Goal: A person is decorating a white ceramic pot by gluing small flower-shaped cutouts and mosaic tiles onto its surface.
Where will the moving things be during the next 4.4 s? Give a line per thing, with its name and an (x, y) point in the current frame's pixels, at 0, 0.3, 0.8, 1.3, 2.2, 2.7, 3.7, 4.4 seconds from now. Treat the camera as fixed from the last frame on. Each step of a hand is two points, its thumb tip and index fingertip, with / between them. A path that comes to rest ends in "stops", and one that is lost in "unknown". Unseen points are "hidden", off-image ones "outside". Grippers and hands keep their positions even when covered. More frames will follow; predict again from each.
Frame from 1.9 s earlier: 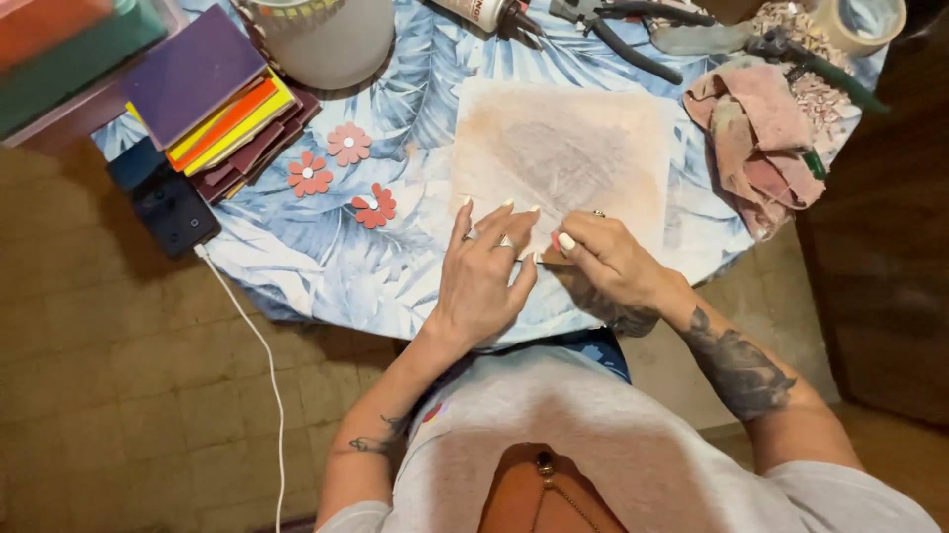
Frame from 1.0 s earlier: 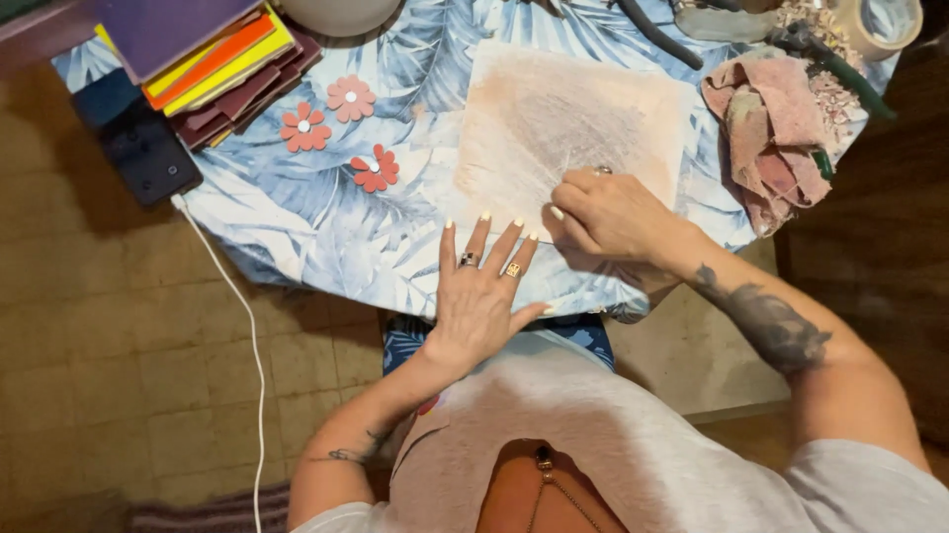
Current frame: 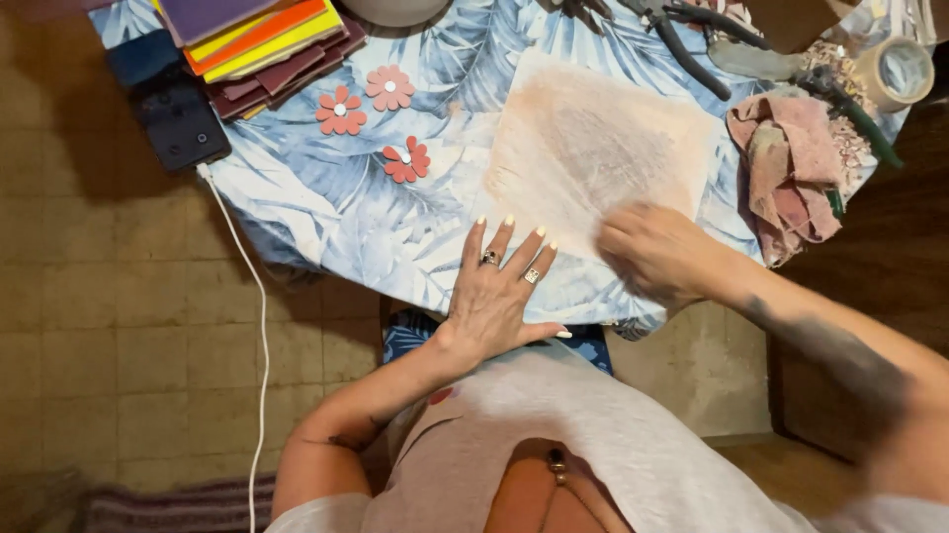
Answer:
left hand: (564, 333)/(553, 247) (564, 330)/(553, 248) (564, 326)/(556, 247) (582, 321)/(567, 248) (595, 262)/(614, 227) (596, 252)/(604, 226) (569, 315)/(563, 247) (569, 317)/(563, 249)
right hand: (603, 257)/(609, 253) (508, 208)/(512, 205) (536, 223)/(539, 219) (644, 241)/(641, 240) (610, 222)/(606, 247) (605, 240)/(600, 266) (552, 214)/(563, 210) (620, 265)/(618, 260)

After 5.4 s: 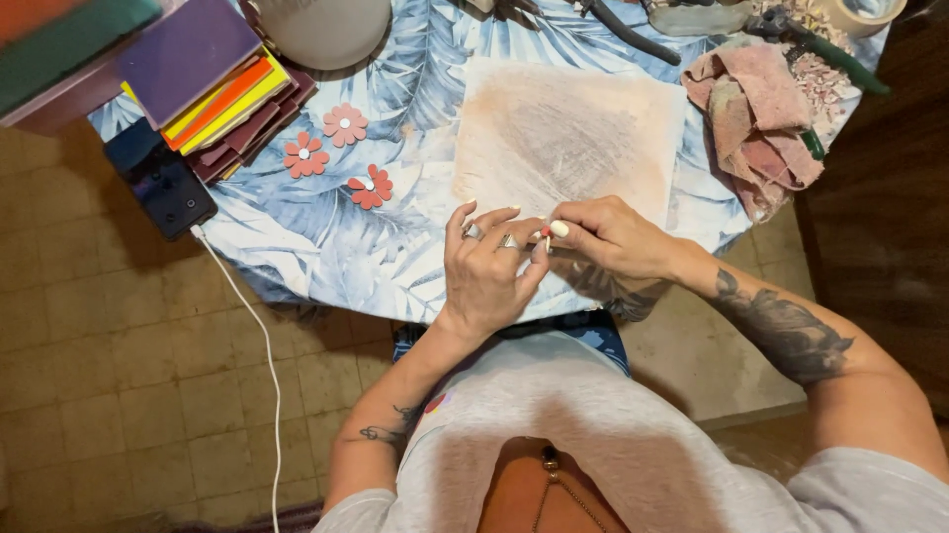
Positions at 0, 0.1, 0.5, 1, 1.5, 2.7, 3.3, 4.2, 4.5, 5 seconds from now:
left hand: (542, 241)/(543, 226) (540, 245)/(542, 232) (540, 307)/(521, 242) (537, 308)/(518, 242) (540, 307)/(520, 244) (526, 273)/(511, 225) (531, 237)/(530, 225) (541, 310)/(520, 237) stops
right hand: (552, 230)/(560, 244) (552, 233)/(562, 244) (524, 230)/(537, 224) (586, 250)/(594, 245) (489, 153)/(500, 156) (580, 196)/(583, 187) (540, 221)/(549, 238) (524, 216)/(539, 214) (527, 221)/(545, 215) (649, 217)/(657, 210)

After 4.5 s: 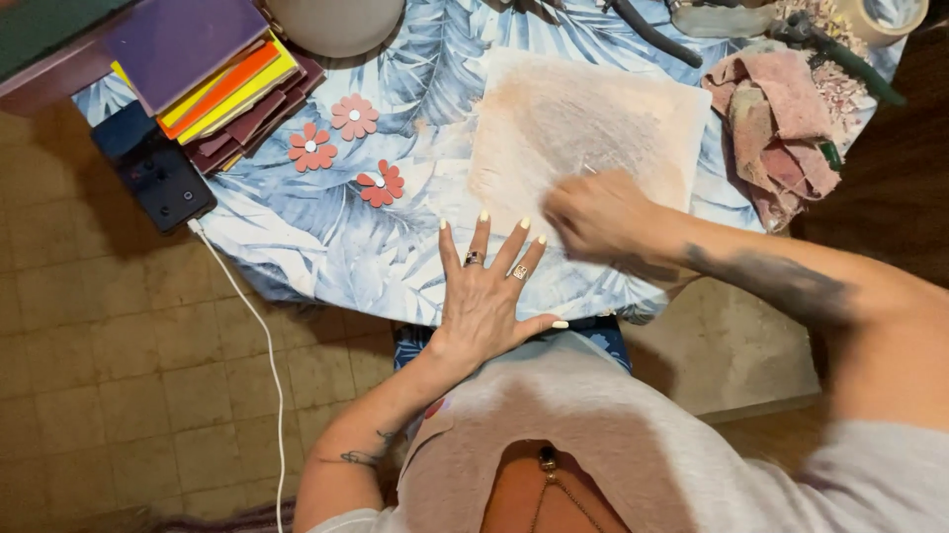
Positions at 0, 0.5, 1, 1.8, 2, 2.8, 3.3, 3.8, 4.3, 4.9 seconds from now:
left hand: (561, 322)/(541, 243) (561, 325)/(541, 245) (571, 246)/(574, 223) (564, 299)/(544, 238) (562, 300)/(541, 239) (563, 311)/(540, 240) (571, 250)/(575, 203) (573, 251)/(581, 203) (567, 317)/(555, 243) (567, 318)/(552, 242)
right hand: (545, 224)/(563, 219) (668, 224)/(676, 218) (574, 225)/(576, 244) (532, 211)/(544, 208) (519, 178)/(531, 174) (573, 242)/(583, 236) (575, 218)/(577, 240) (571, 227)/(577, 243) (509, 154)/(519, 153) (532, 188)/(543, 188)

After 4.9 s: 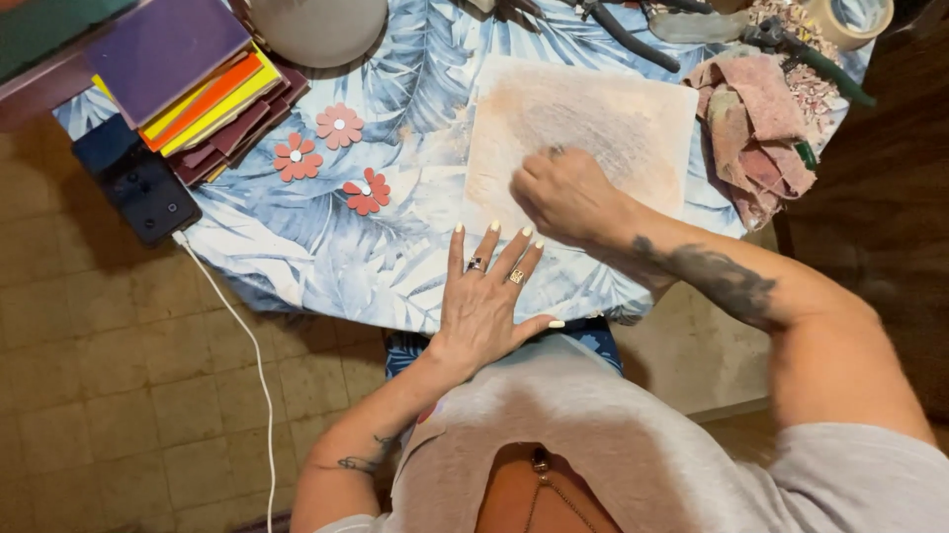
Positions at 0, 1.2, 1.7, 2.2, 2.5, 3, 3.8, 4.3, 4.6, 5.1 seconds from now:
small red petal tile: hidden hidden (554, 213) (536, 215) (545, 217) (544, 211) (403, 157) (370, 163) (351, 167) (351, 167)
left hand: (556, 320)/(538, 246) (553, 216)/(561, 207) (544, 221)/(552, 213) (535, 221)/(540, 207) (534, 246)/(544, 209) (528, 242)/(547, 207) (415, 247)/(410, 205) (301, 217)/(296, 188) (318, 210)/(308, 182) (323, 210)/(312, 181)
right hand: (517, 193)/(527, 192) (558, 206)/(572, 222) (568, 188)/(563, 230) (542, 206)/(547, 231) (553, 205)/(560, 218) (577, 181)/(584, 181) (409, 166)/(407, 149) (346, 173)/(341, 153) (345, 155)/(345, 148) (354, 162)/(350, 151)

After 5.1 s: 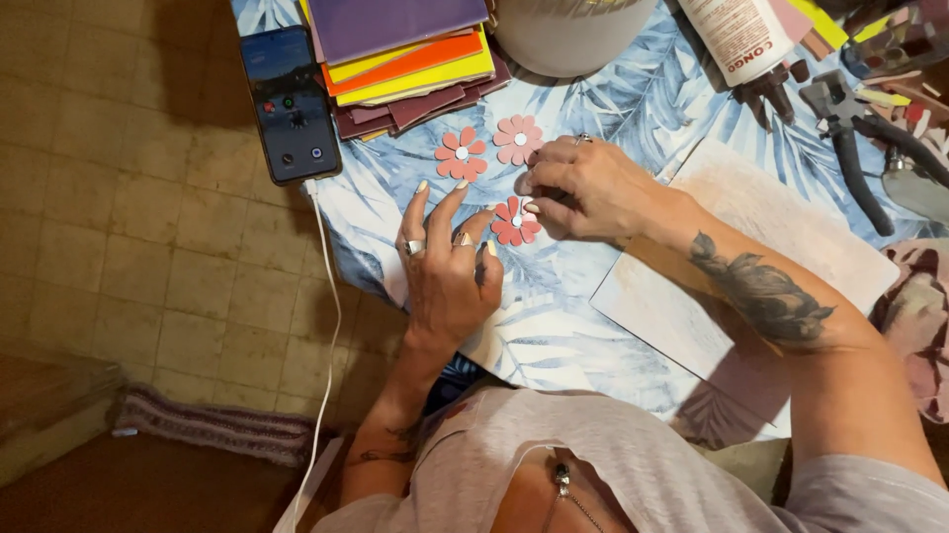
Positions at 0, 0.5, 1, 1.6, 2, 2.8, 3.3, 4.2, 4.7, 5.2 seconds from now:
left hand: (487, 251)/(488, 215) (487, 254)/(489, 222) (484, 253)/(487, 222) (499, 248)/(490, 223) (501, 248)/(491, 224) (507, 248)/(487, 216) (490, 253)/(483, 239) (490, 253)/(484, 237) stops
right hand: (534, 209)/(534, 194) (540, 204)/(547, 193) (541, 206)/(546, 192) (521, 197)/(526, 192) (520, 198)/(522, 192) (531, 194)/(531, 189) (559, 211)/(556, 203) (541, 211)/(543, 200) (537, 211)/(539, 198) (519, 195)/(512, 190)

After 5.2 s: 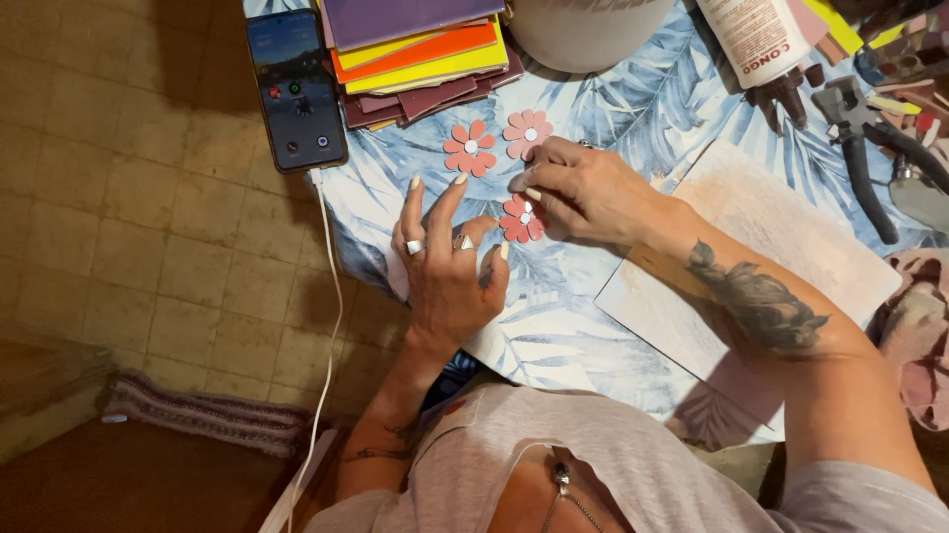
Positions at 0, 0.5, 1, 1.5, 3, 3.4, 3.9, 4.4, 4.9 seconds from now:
left hand: (498, 249)/(492, 228) (496, 250)/(491, 226) (502, 258)/(496, 247) (503, 258)/(498, 248) (500, 259)/(496, 248) (499, 259)/(497, 243) (498, 259)/(498, 245) (498, 259)/(498, 243) (492, 255)/(491, 240)
right hand: (531, 192)/(524, 186) (529, 193)/(530, 192) (552, 231)/(556, 211) (554, 217)/(556, 196) (549, 211)/(547, 194) (558, 230)/(560, 210) (536, 254)/(557, 221) (526, 250)/(550, 216) (539, 246)/(556, 212)

